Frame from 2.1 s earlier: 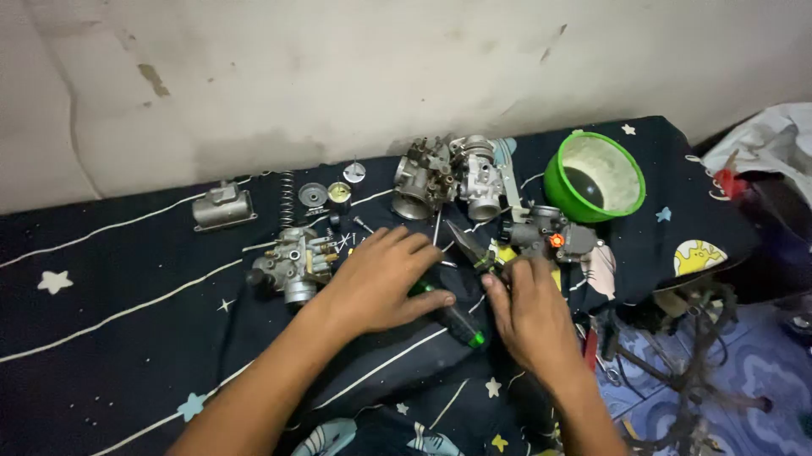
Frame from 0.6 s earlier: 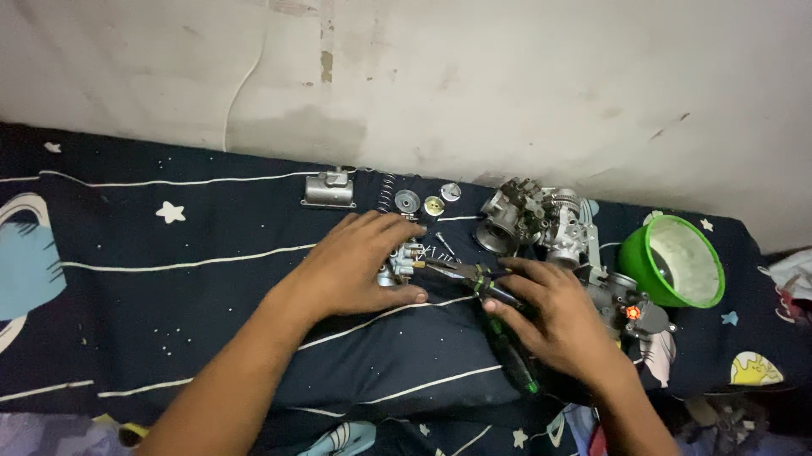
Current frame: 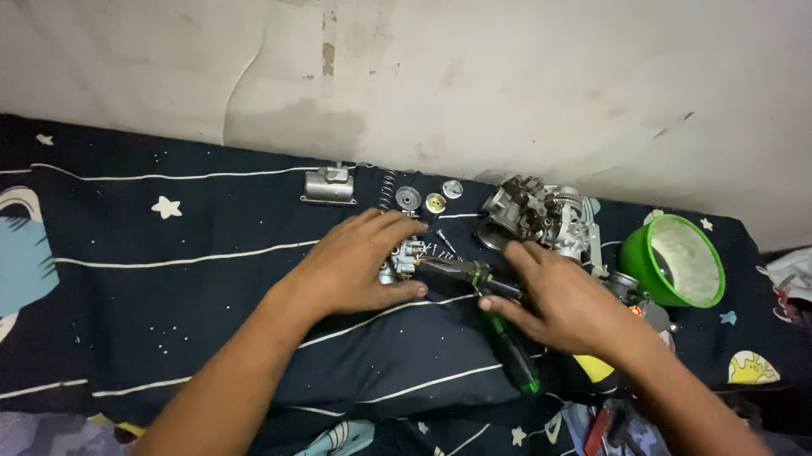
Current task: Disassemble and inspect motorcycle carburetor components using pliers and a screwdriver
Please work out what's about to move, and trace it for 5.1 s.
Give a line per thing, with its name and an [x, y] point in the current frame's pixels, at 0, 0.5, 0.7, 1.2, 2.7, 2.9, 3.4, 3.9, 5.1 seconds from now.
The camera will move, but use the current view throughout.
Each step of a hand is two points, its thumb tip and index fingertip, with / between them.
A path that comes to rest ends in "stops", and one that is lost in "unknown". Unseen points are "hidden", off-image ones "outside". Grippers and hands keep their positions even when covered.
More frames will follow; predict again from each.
pliers with black and green handles: [477, 276] [477, 275] [476, 273] [473, 271] [476, 277] [480, 278] [505, 286] [502, 285] [548, 312]
left hand: [421, 296]/[424, 232] [413, 286]/[419, 238] [411, 284]/[418, 237] [411, 280]/[421, 236] [412, 282]/[428, 233] [418, 283]/[431, 236] [422, 284]/[432, 236] [422, 283]/[433, 235] [430, 295]/[436, 237]
right hand: [488, 307]/[502, 269] [487, 303]/[497, 270] [493, 307]/[501, 261] [491, 290]/[501, 246] [499, 312]/[508, 251] [504, 315]/[508, 249] [508, 317]/[522, 266] [507, 310]/[513, 273] [434, 282]/[436, 273]

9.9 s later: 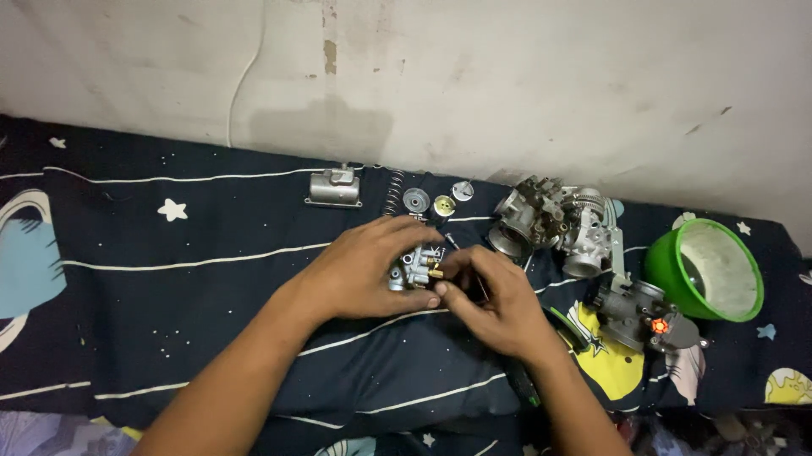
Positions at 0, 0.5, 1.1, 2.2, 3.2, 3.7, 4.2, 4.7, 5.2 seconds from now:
left hand: [432, 305]/[439, 239] [433, 307]/[441, 242] [432, 304]/[441, 241] [433, 308]/[441, 243] [432, 306]/[440, 241] [432, 306]/[440, 241] [434, 306]/[440, 240] [418, 354]/[434, 243] [412, 323]/[434, 240]
right hand: [437, 287]/[442, 274] [441, 280]/[439, 275] [441, 284]/[443, 270] [442, 283]/[441, 275] [457, 273]/[458, 263] [458, 273]/[451, 265] [457, 271]/[453, 267] [459, 274]/[453, 267] [452, 279]/[452, 270]

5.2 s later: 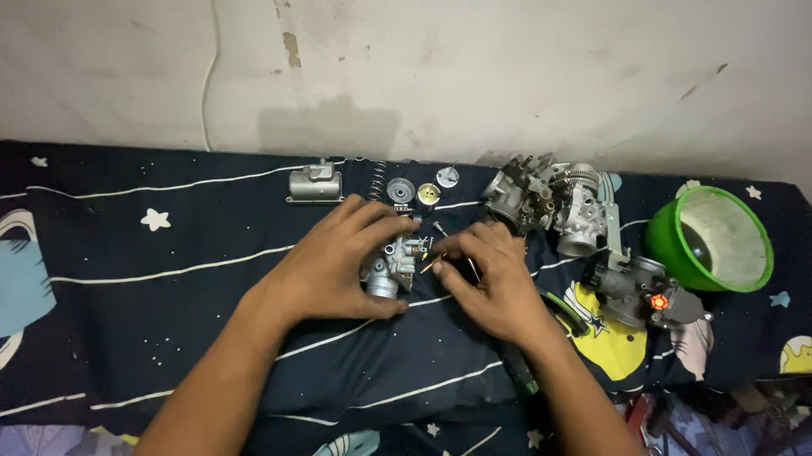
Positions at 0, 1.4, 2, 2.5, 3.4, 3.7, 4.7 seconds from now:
silver carburetor body: [391, 265] [404, 252] [406, 266] [411, 268] [414, 278] [410, 277] [398, 253]
left hand: [399, 315]/[415, 230] [412, 298]/[421, 224] [412, 261]/[419, 232] [396, 237]/[425, 227] [412, 327]/[435, 247] [411, 326]/[424, 248] [427, 307]/[409, 220]
right hand: [437, 269]/[437, 259] [437, 263]/[438, 229] [441, 260]/[437, 236] [449, 253]/[439, 240] [454, 252]/[443, 244] [449, 254]/[443, 234] [430, 286]/[429, 256]

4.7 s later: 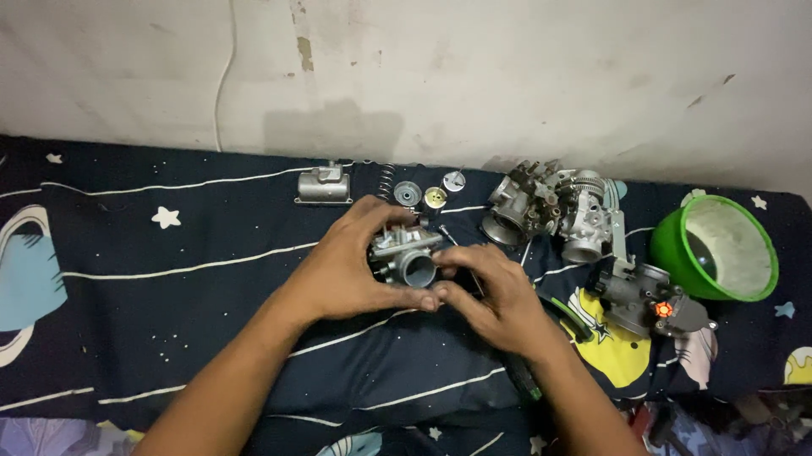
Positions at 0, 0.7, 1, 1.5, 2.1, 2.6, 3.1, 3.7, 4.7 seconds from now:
pliers with black and green handles: [558, 313] [558, 313] [558, 313] [558, 313] [524, 291] [518, 288] [492, 278] [480, 277] [480, 276]
left hand: [433, 310]/[416, 223] [394, 315]/[412, 215] [396, 289]/[410, 225] [404, 299]/[418, 230] [423, 303]/[420, 235] [403, 310]/[410, 230] [405, 287]/[401, 215] [413, 292]/[402, 216] [415, 291]/[403, 219]
right hand: [435, 289]/[435, 259] [443, 266]/[436, 229] [450, 266]/[440, 229] [453, 277]/[440, 245] [521, 321]/[544, 305] [514, 310]/[536, 299] [495, 308]/[500, 286] [485, 309]/[487, 284] [483, 310]/[489, 282]

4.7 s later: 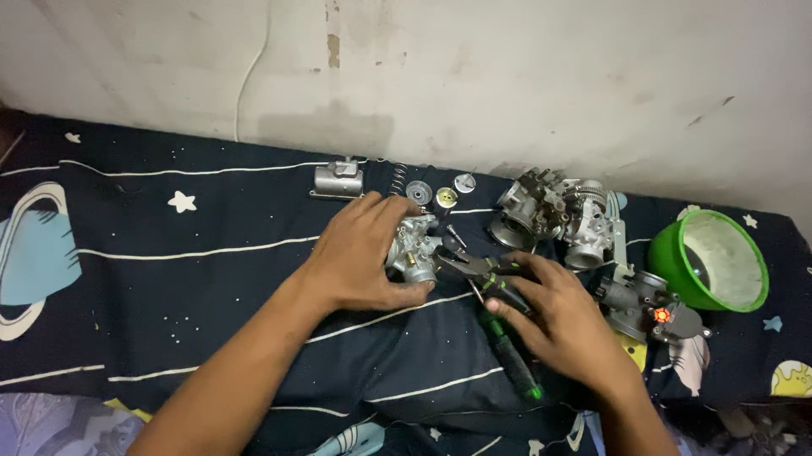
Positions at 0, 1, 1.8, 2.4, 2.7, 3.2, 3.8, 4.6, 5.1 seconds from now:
silver carburetor body: [412, 251] [414, 265] [415, 259] [415, 257] [415, 256] [413, 258] [412, 265] [414, 272] [414, 273]
pliers with black and green handles: [491, 275] [491, 289] [521, 283] [516, 280] [518, 280] [518, 280] hidden hidden hidden
left hand: [427, 287]/[418, 217] [419, 310]/[430, 229] [422, 300]/[425, 223] [422, 296]/[422, 220] [423, 294]/[421, 221] [421, 295]/[427, 226] [420, 297]/[423, 228] [423, 290]/[428, 235] [423, 286]/[429, 234]
right hand: [490, 309]/[496, 283] [492, 313]/[502, 297] [511, 313]/[541, 308] [513, 318]/[527, 306] [513, 319]/[532, 313] [479, 264]/[472, 241] [455, 266]/[445, 253] [442, 299]/[434, 269] [442, 295]/[439, 277]

